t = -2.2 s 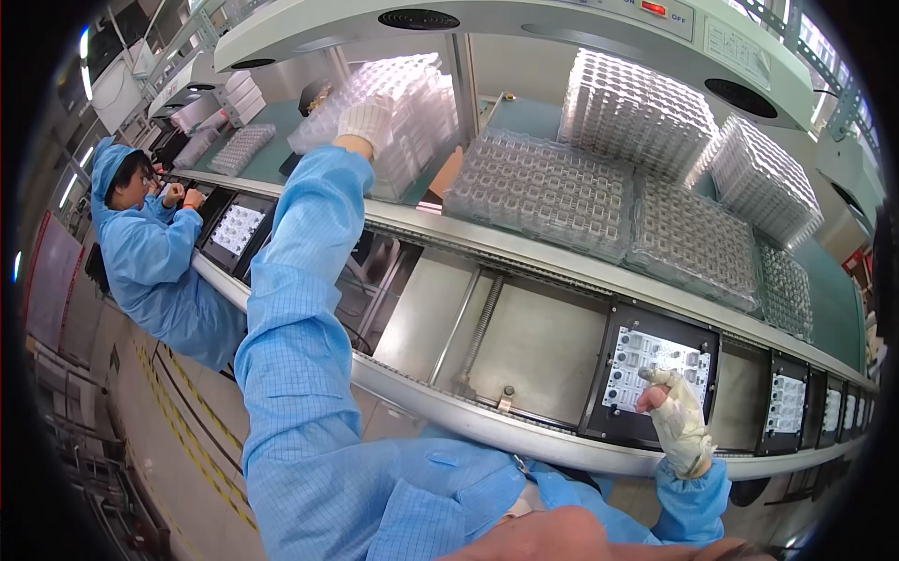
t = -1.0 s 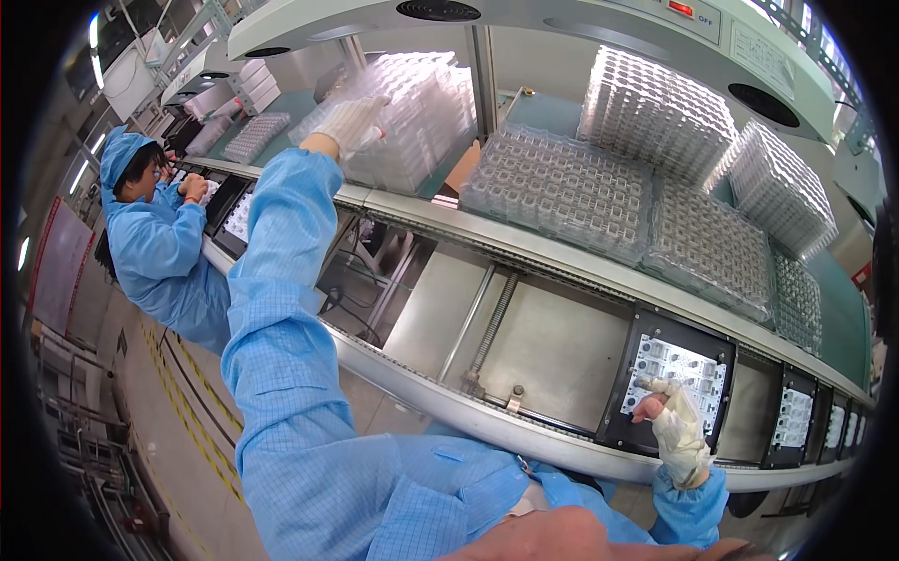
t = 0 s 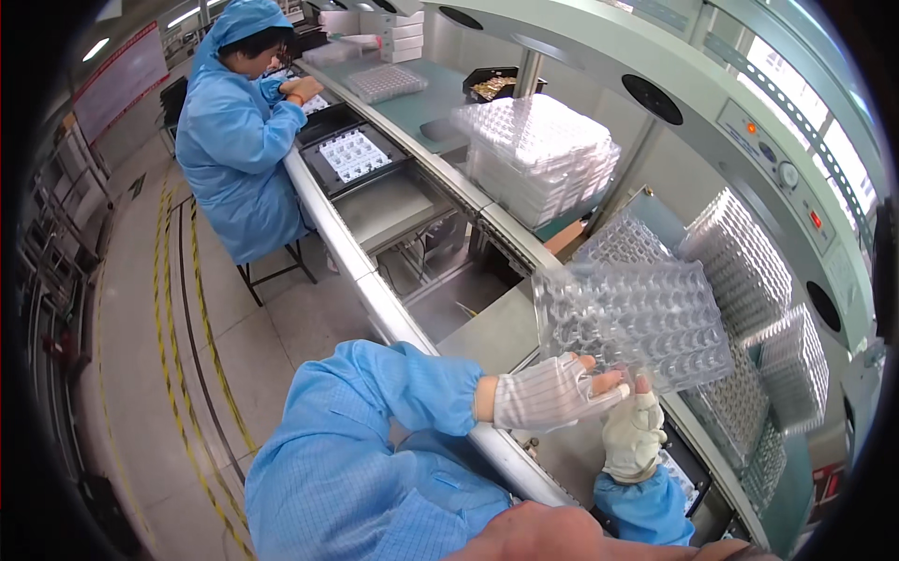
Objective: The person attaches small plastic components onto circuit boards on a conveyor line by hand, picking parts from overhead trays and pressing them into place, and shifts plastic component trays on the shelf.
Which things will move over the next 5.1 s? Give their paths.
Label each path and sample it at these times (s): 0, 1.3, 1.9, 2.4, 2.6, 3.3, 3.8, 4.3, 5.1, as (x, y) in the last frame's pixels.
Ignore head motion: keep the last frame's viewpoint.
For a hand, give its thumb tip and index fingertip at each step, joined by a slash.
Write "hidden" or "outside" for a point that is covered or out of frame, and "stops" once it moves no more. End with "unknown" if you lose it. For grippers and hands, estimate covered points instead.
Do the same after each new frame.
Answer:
clear plastic component tray: (632, 323) (480, 123) (388, 110) (378, 116) (382, 116) (375, 120) (392, 101) (453, 66) (489, 62)
empty clear plastic tray: (635, 323) (640, 352) (548, 204) (561, 161) (562, 154) (554, 143) (542, 135) stops
left hand: (578, 406)/(622, 385) (431, 154)/(432, 150) (397, 149)/(385, 151) (386, 156)/(377, 157) (384, 155)/(374, 159) (392, 155)/(377, 159) (397, 136)/(388, 138) (451, 80)/(446, 93) (476, 75)/(474, 72)
right hand: (638, 401)/(634, 375) (664, 413)/(659, 401) (643, 232)/(613, 214) (611, 164)/(610, 179) (610, 161)/(632, 158) (547, 188)/(550, 153) (587, 299)/(579, 254) (685, 472)/(703, 440) (641, 518)/(657, 490)

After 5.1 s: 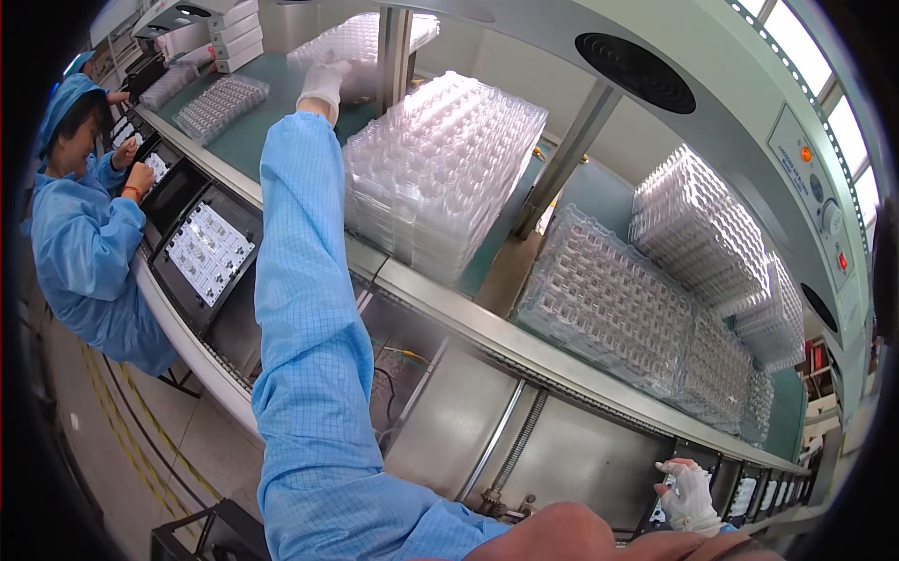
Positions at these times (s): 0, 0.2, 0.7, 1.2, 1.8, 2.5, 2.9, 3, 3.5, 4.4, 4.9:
clear plastic component tray: (360, 42) (378, 44) stops
black carrier with white circuit board: (672, 485) (672, 485) (672, 485) (655, 475) (567, 427) (581, 432) stops
small clear plastic component: hidden hidden hidden hidden hidden hidden (552, 389) (522, 402) hidden hidden (547, 427)
small clear plastic component: hidden hidden hidden hidden hidden hidden (660, 316) (652, 327) (637, 377) (624, 429) (611, 447)
left hand: (346, 58)/(343, 53) (341, 66)/(337, 61) (296, 128)/(300, 110) (498, 452)/(546, 449) (601, 286)/(615, 277) (571, 279)/(591, 272) (524, 369)/(552, 357) (496, 384)/(526, 373) (475, 386)/(512, 379) (498, 412)/(529, 409) (507, 411)/(539, 399)
right hand: (656, 496)/(663, 471) (655, 501)/(663, 475) (706, 483)/(712, 471) (693, 476)/(699, 466) (600, 444)/(612, 408) (637, 315)/(639, 285) (657, 314)/(661, 285) (651, 326)/(657, 299) (624, 375)/(637, 348) (607, 424)/(626, 386) (600, 450)/(594, 421)

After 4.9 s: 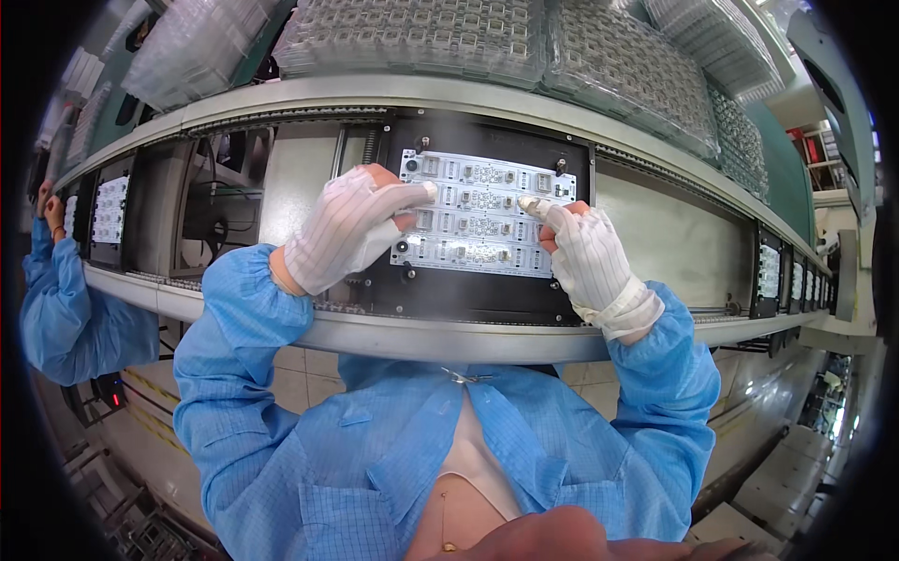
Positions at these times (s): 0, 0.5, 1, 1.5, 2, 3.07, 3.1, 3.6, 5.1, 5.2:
small clear plastic component: (542, 230) (550, 251) (532, 236) (514, 222) (514, 222) (514, 222) (514, 222) hidden hidden hidden
small clear plastic component: hidden hidden hidden hidden (540, 53) (532, 186) (533, 187) (526, 248) hidden hidden
left hand: (406, 224)/(427, 193) (404, 229)/(427, 205) (405, 111)/(424, 89) (416, 55)/(437, 38) (402, 230)/(432, 200) (387, 247)/(416, 233) (388, 247)/(418, 234) (404, 217)/(423, 195) (441, 182)/(461, 163) (442, 181)/(459, 162)
right hand: (561, 244)/(527, 205) (575, 260)/(542, 217) (539, 246)/(511, 215) (570, 86)/(557, 50) (547, 58)/(529, 28) (541, 200)/(531, 161) (541, 201)/(531, 161) (548, 261)/(522, 206) (542, 189)/(521, 159) (527, 190)/(509, 161)

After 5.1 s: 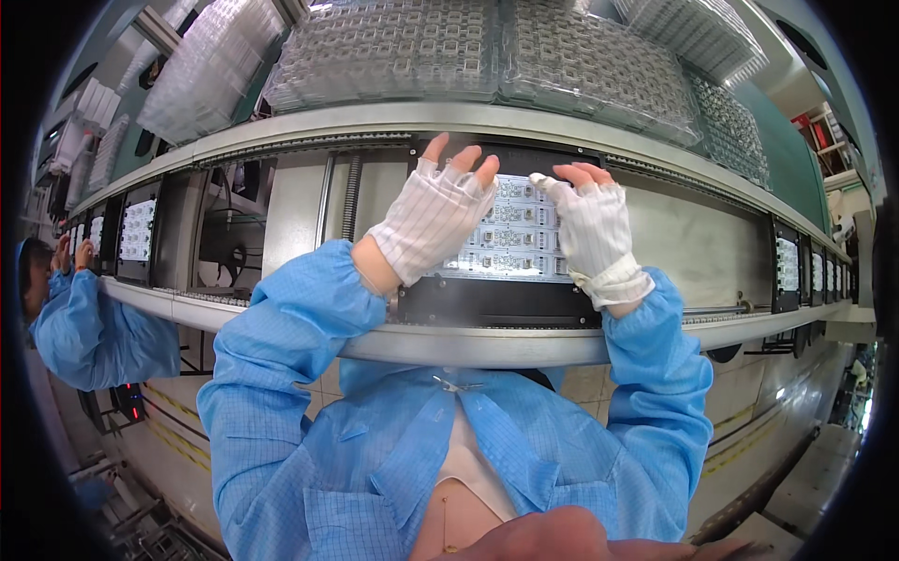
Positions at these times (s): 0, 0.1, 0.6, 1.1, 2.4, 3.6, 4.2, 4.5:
black carrier with white circuit board: (503, 229) (503, 229) (503, 229) (503, 229) (503, 229) (503, 229) (503, 229) (575, 233)
left hand: (469, 205)/(488, 185) (470, 204)/(486, 184) (469, 225)/(488, 207) (478, 250)/(498, 233) (457, 214)/(495, 208) (474, 211)/(494, 190) (482, 226)/(498, 202) (516, 235)/(502, 217)
right hand: (569, 208)/(547, 178) (554, 210)/(535, 181) (561, 232)/(537, 204) (572, 256)/(547, 224) (600, 154)/(566, 120) (551, 156)/(508, 106) (539, 119)/(495, 82) (577, 102)/(547, 49)

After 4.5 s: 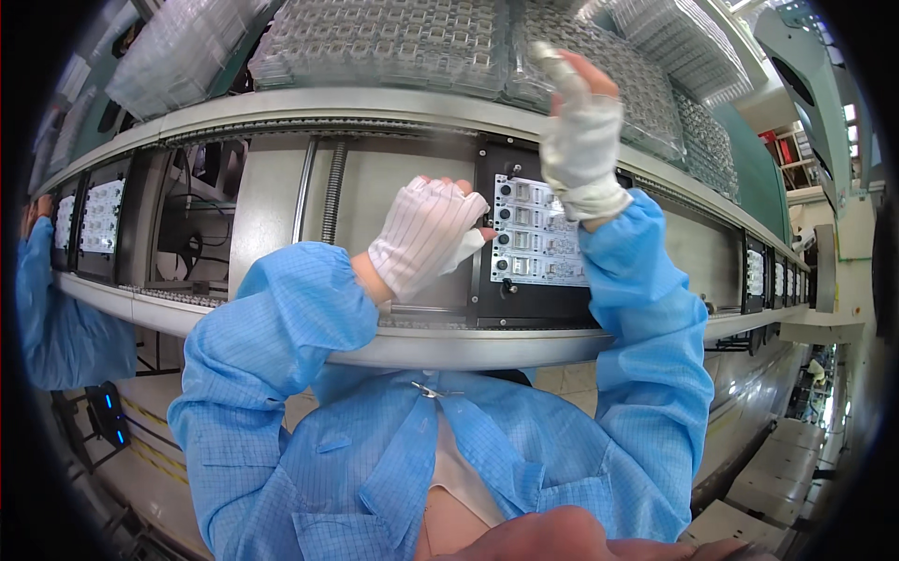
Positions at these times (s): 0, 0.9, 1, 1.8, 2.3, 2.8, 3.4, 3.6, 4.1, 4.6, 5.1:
black carrier with white circuit board: (553, 234) (537, 230) (543, 232) (590, 236) stops
black carrier with white circuit board: (101, 216) (101, 216) (101, 216) (120, 207) (121, 218) (142, 221) (328, 206) stops
small clear plastic component: hidden hidden hidden hidden hidden hidden (404, 118) (419, 163) (427, 169) (430, 168) (415, 171)
left hand: (486, 233)/(473, 214) (440, 220)/(448, 206) (404, 213)/(412, 195) (159, 242)/(156, 247) (156, 257)/(149, 266) (188, 335)/(189, 324) (287, 67)/(302, 48) (321, 75)/(337, 58) (281, 166)/(303, 151) (284, 164)/(308, 152) (291, 166)/(310, 153)
right hand: (556, 106)/(536, 53) (616, 233)/(625, 201) (620, 235)/(629, 199) (538, 277)/(531, 254) (609, 195)/(604, 169) (462, 55)/(434, 25) (398, 124)/(382, 87) (414, 172)/(407, 142) (426, 176)/(421, 150) (429, 175)/(424, 151) (413, 177)/(403, 145)

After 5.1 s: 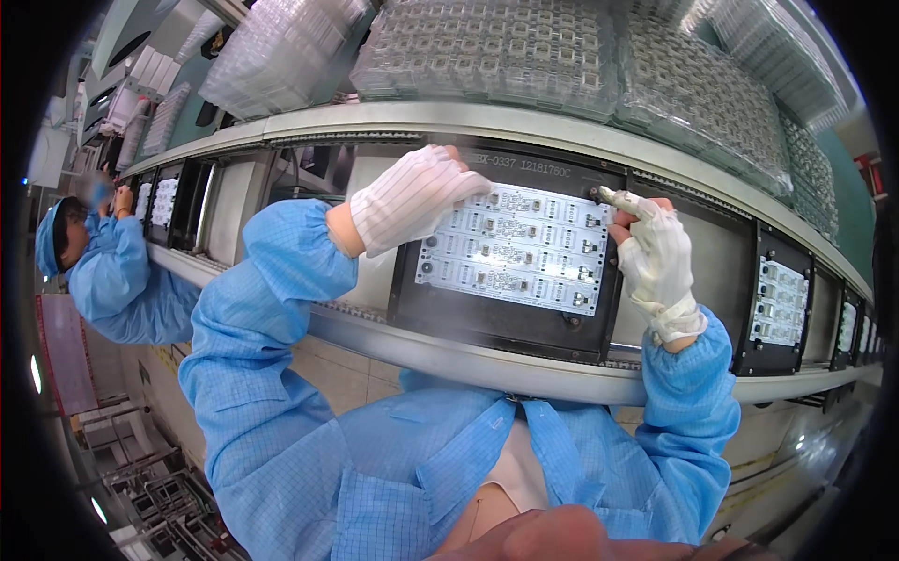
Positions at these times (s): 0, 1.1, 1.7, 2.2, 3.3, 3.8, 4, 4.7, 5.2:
small clear plastic component: (612, 217) (522, 203) (605, 246) stops
small clear plastic component: hidden hidden hidden (477, 184) hidden (468, 244) (480, 247) stops
small clear plastic component: hidden hidden hidden hidden (629, 213) (602, 261) (602, 262) (604, 261) (614, 273)
left hand: (459, 199)/(487, 185) (407, 178)/(422, 158) (478, 69)/(500, 49) (466, 184)/(505, 147) (484, 245)/(510, 235) (467, 233)/(482, 206) (449, 214)/(466, 191) (444, 209)/(465, 194) (511, 52)/(530, 36)
right hand: (619, 230)/(616, 193) (583, 219)/(544, 179) (666, 182)/(648, 135) (689, 83)/(668, 49) (641, 228)/(634, 185) (626, 278)/(602, 224) (632, 279)/(602, 227) (626, 272)/(589, 234) (681, 218)/(661, 176)

